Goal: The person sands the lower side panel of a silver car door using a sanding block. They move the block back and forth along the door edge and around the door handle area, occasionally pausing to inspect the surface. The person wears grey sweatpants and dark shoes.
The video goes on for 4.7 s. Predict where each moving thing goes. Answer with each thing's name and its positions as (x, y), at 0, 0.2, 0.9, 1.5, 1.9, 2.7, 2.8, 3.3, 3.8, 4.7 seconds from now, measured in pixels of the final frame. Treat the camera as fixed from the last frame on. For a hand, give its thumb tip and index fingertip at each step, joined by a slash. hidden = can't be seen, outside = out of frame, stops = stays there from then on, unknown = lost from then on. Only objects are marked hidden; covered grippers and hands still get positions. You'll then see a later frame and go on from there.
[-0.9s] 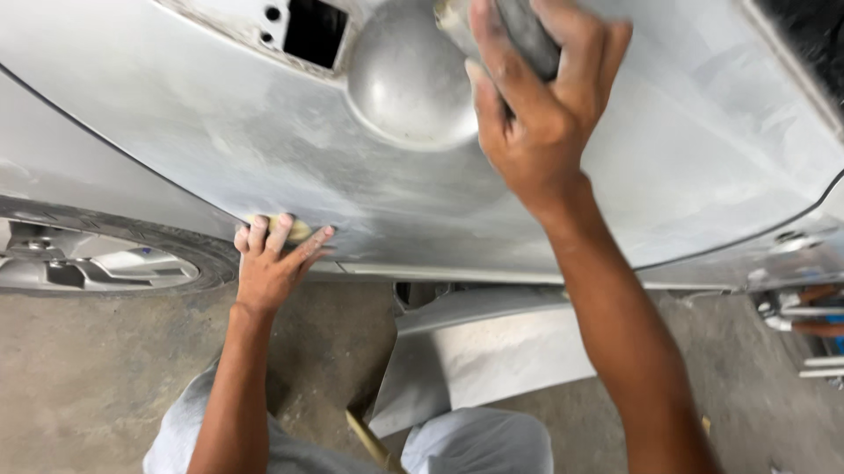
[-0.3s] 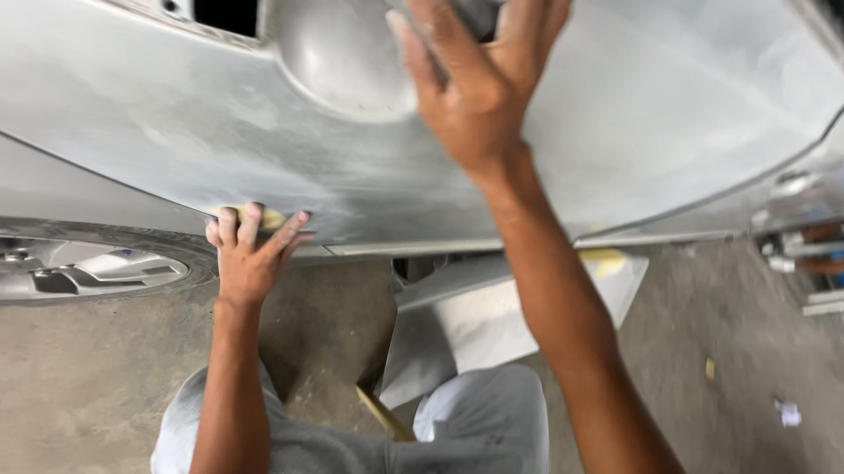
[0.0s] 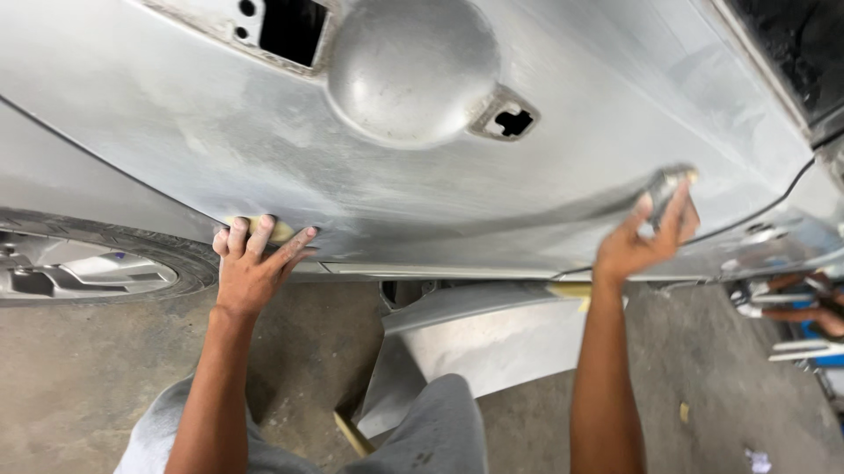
sanding block wrapped in grey sandpaper: (667, 194) (399, 153) (413, 370) (392, 363) (397, 363) (407, 358) (406, 359) (411, 357) (412, 357) (405, 359)
left hand: (306, 249)/(309, 233) (294, 248)/(297, 228) (413, 392)/(406, 353) (391, 376)/(378, 350) (391, 364)/(388, 352) (384, 357)/(378, 328) (383, 354)/(380, 328) (391, 362)/(398, 348) (388, 359)/(391, 342) (387, 364)/(379, 333)
right hand: (646, 173)/(689, 153) (420, 190)/(433, 172) (428, 378)/(416, 358) (384, 393)/(410, 343) (397, 387)/(414, 341) (427, 373)/(415, 343) (427, 372)/(414, 344) (415, 364)/(409, 347) (428, 365)/(415, 350) (412, 371)/(401, 354)

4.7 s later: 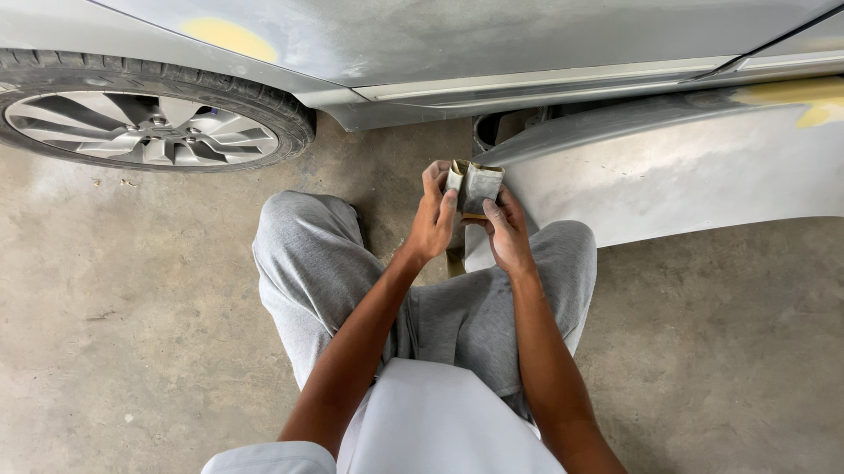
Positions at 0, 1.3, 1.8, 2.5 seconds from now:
left hand: (455, 193)/(446, 162) (477, 211)/(445, 164) (477, 212)/(466, 168) (462, 190)/(457, 178)
right hand: (486, 200)/(476, 183) (472, 206)/(475, 191) (474, 215)/(478, 190) (491, 206)/(482, 177)

